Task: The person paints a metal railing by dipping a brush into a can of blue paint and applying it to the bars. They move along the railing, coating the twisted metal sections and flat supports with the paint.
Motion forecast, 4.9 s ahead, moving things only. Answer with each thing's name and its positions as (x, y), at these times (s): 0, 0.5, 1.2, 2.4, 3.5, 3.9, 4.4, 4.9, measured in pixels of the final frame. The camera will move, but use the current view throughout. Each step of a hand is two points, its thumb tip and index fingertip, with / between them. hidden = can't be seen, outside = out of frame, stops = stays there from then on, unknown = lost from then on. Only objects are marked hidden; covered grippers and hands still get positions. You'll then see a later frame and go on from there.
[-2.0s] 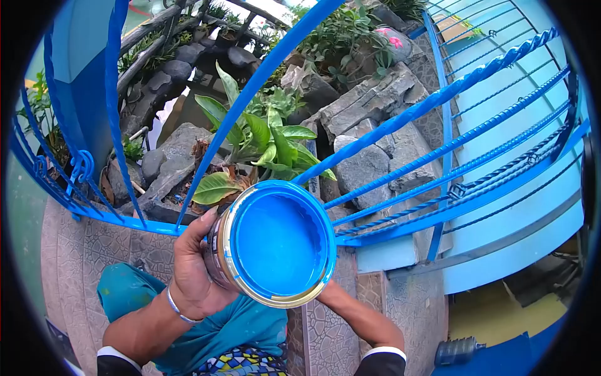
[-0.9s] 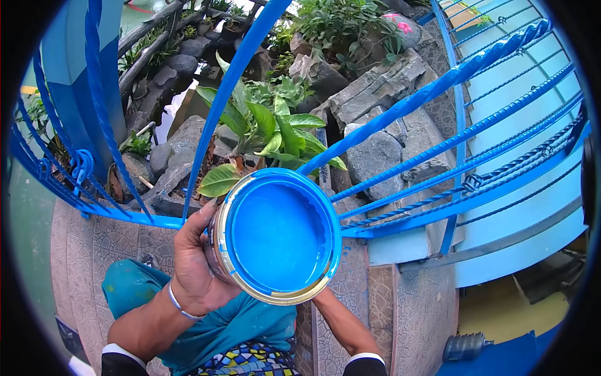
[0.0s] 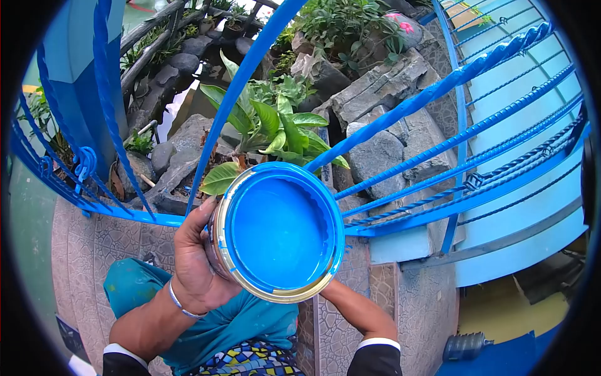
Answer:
open can of blue paint: (276, 232) (279, 231) (278, 233) (272, 230) (282, 237) (283, 234) (291, 235) (296, 244)
paintbrush with orange-tipped handle: hidden hidden hidden hidden hidden hidden (452, 262) (409, 217)
left hand: (205, 202)/(243, 192) (208, 201)/(246, 193) (206, 202)/(248, 192) (203, 203)/(256, 198) (212, 204)/(257, 200) (213, 202)/(256, 196) (235, 203)/(275, 199) (242, 210)/(281, 208)
right hand: (274, 239)/(271, 225) (301, 231)/(280, 227) (281, 238)/(287, 229) (286, 244)/(287, 242) (299, 231)/(289, 227) (288, 246)/(285, 234) (448, 272)/(458, 245) (362, 235)/(377, 199)

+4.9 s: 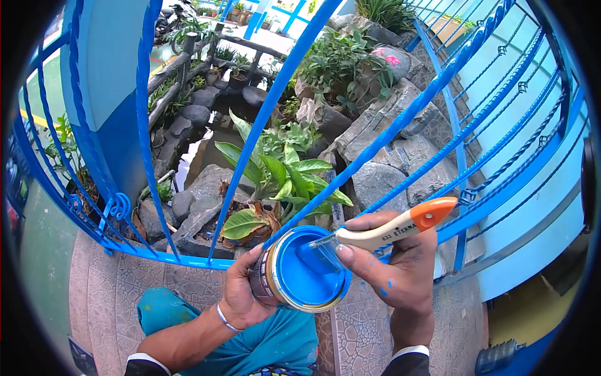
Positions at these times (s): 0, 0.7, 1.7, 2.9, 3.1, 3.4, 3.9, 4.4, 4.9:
open can of blue paint: (302, 269) (299, 268) (287, 261) (286, 263) (287, 265) (286, 264) (286, 267) stops
paintbrush with orange-tipped handle: (374, 235) (429, 247) hidden (345, 297) (340, 298) (341, 287) (348, 261) hidden hidden
left hand: (258, 244)/(289, 242) (251, 244)/(282, 240) (235, 238)/(263, 232) (231, 240)/(263, 237) (230, 241)/(261, 238) (232, 243)/(266, 238) stops
right hand: (339, 251)/(348, 225) (431, 252)/(435, 235) (311, 289)/(307, 282) (336, 282)/(343, 281) (326, 281)/(336, 278) (323, 281)/(331, 280) (321, 269)/(327, 264) (304, 279)/(307, 273) (310, 276)/(312, 270)

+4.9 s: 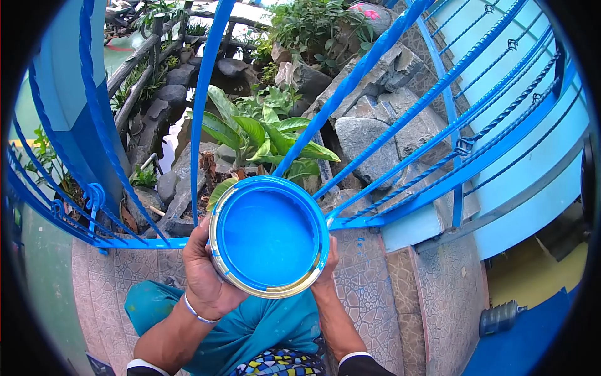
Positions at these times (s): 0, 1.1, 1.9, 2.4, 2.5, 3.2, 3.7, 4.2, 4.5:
open can of blue paint: (269, 237) (264, 233) (271, 238) (270, 243) (278, 244) (293, 230) (294, 236) (301, 242) (304, 246)
paintbrush with orange-tipped handle: hidden (348, 232) (351, 225) (406, 244) (420, 237) (457, 196) (449, 195) (424, 200) (437, 209)
left hand: (203, 218)/(243, 208) (205, 218)/(249, 206) (208, 214)/(250, 204) (223, 222)/(269, 221) (233, 221)/(279, 221) (264, 211)/(315, 218) (271, 216)/(319, 224) (272, 218)/(321, 227) (265, 223)/(307, 224)
right hand: (301, 242)/(303, 235) (329, 229)/(334, 223) (336, 225)/(340, 216) (399, 244)/(411, 236) (412, 234)/(422, 227) (446, 192)/(457, 186) (443, 194)/(452, 191) (417, 201)/(425, 192) (429, 206)/(437, 200)

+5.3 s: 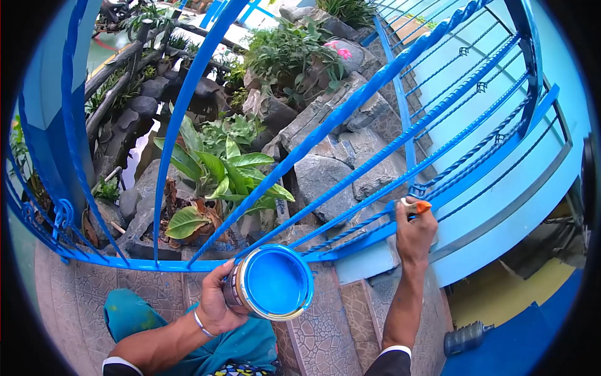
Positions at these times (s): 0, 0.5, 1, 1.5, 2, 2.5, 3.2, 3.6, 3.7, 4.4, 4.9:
paintbrush with orange-tipped handle: (408, 207) (441, 217) (356, 279) (351, 272) (371, 274) (412, 250) (417, 235) (402, 232) (391, 237) (373, 237) (384, 229)
right hand: (398, 204)/(406, 201) (429, 212)/(437, 205) (333, 288)/(343, 270) (340, 271)/(347, 257) (365, 270)/(372, 258) (412, 250)/(422, 249) (411, 232)/(417, 229) (393, 233)/(398, 230) (390, 233)/(394, 230) (364, 243)/(363, 234) (374, 233)/(374, 223)

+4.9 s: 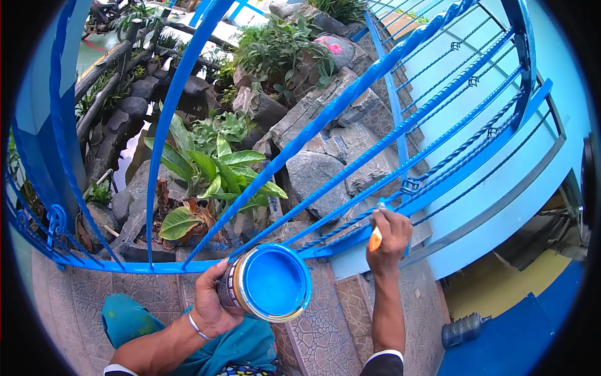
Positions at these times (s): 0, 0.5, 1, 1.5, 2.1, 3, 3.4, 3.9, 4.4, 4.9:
paintbrush with orange-tipped handle: (378, 224) (349, 235) (355, 230) (366, 214) (401, 211) (368, 224) (361, 237) (358, 245) (328, 249) (327, 230)
right hand: (369, 228)/(368, 218) (345, 239)/(343, 229) (347, 230)/(350, 224) (358, 214)/(366, 208) (384, 208)/(393, 203) (358, 224)/(366, 220) (353, 234)/(361, 230) (344, 241)/(351, 237) (323, 246)/(328, 242) (323, 233)/(328, 228)

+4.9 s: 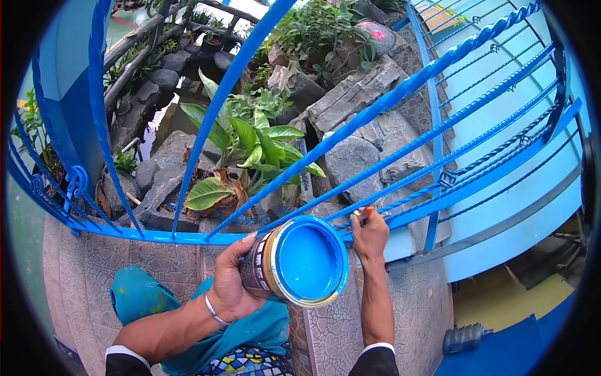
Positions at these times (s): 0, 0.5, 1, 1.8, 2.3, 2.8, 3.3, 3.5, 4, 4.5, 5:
open can of blue paint: (298, 261) (297, 259) (298, 256) (295, 260) (274, 254) (293, 256) (292, 254) (291, 255) (293, 258) (279, 253) (265, 251)
paintbrush with orange-tipped handle: (362, 213) (372, 219) (366, 234) (365, 246) (346, 254) (335, 247) (347, 251) (329, 251) (342, 252) (354, 261) (334, 259)
left hand: (249, 233)/(279, 234) (249, 231)/(279, 231) (252, 227)/(282, 229) (248, 232)/(280, 234) (237, 232)/(275, 235) (258, 233)/(281, 235) (249, 230)/(277, 229) (249, 233)/(281, 230) (250, 234)/(280, 231) (247, 233)/(281, 235) (249, 235)/(288, 242)
right hand: (358, 216)/(364, 212) (366, 220)/(373, 215) (356, 230)/(361, 226) (352, 239)/(359, 237) (342, 248)/(349, 245) (332, 244)/(338, 240) (338, 245)/(344, 242) (327, 246)/(332, 244) (334, 248)/(340, 245) (350, 254)/(354, 255) (329, 252)/(334, 254)

